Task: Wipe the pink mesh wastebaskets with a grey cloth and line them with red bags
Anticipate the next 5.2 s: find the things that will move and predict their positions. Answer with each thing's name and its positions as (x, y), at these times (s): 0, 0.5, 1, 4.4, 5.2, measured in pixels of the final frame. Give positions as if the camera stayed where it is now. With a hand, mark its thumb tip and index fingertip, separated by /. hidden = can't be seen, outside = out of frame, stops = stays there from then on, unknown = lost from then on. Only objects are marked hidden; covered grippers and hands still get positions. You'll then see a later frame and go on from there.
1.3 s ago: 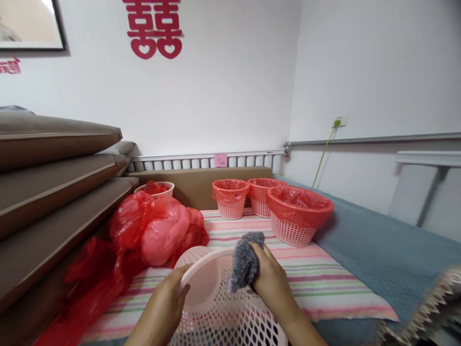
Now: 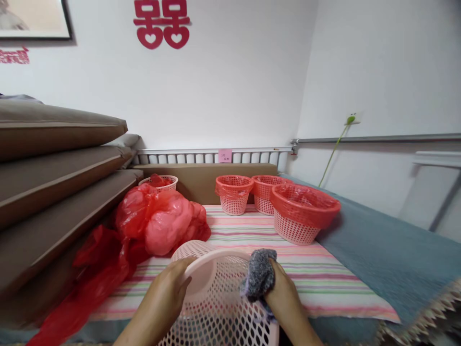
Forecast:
pink mesh wastebasket: (218, 299) (216, 299) hidden (197, 311) (205, 319)
grey cloth: (259, 274) (257, 271) (198, 268) (231, 264) (226, 279)
left hand: (188, 275)/(198, 261) (198, 269)/(211, 258) unknown
right hand: (265, 274)/(258, 255) (263, 275)/(256, 252) (214, 261)/(197, 243) (245, 270)/(234, 248) (237, 287)/(223, 261)

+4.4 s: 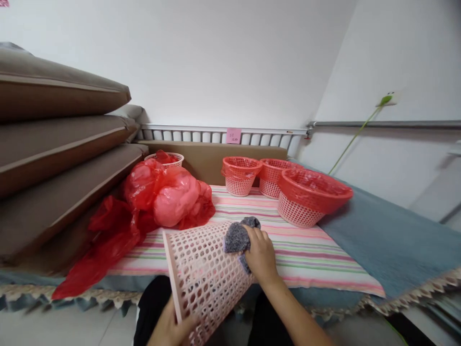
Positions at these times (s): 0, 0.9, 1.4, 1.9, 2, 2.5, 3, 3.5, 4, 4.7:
pink mesh wastebasket: (209, 274) (216, 281) (222, 283) (229, 279) (222, 284) (233, 279) (229, 282) (223, 261) (221, 260) (222, 274)
grey cloth: (240, 237) (235, 250) (254, 248) (192, 286) (232, 251) (189, 268) (258, 250) (246, 242) (199, 268) (210, 254)
left hand: (198, 303)/(197, 272) (208, 341)/(215, 307) (210, 309)/(206, 271) (202, 312)/(202, 282) (205, 321)/(205, 283) (207, 331)/(212, 300) (212, 323)/(214, 289) (219, 297)/(217, 269) (208, 309)/(208, 280) (209, 287)/(201, 257)
right hand: (253, 244)/(244, 224) (246, 258)/(233, 235) (260, 261)/(252, 233) (215, 276)/(200, 252) (246, 261)/(232, 238) (210, 272)/(198, 243) (268, 259)/(262, 235) (258, 251)/(257, 221) (217, 264)/(208, 238) (224, 259)/(216, 234)

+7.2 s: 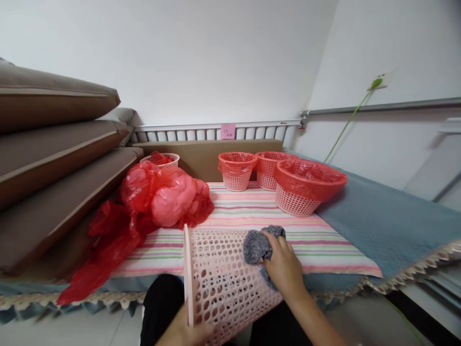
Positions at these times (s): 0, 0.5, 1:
pink mesh wastebasket: (229, 281) (240, 282) (240, 289)
grey cloth: (259, 247) (199, 256) (274, 253)
left hand: (210, 319)/(209, 273) (215, 294)/(215, 267) (215, 325)/(215, 279)
right hand: (269, 254)/(263, 231) (210, 259)/(202, 234) (279, 259)/(273, 241)

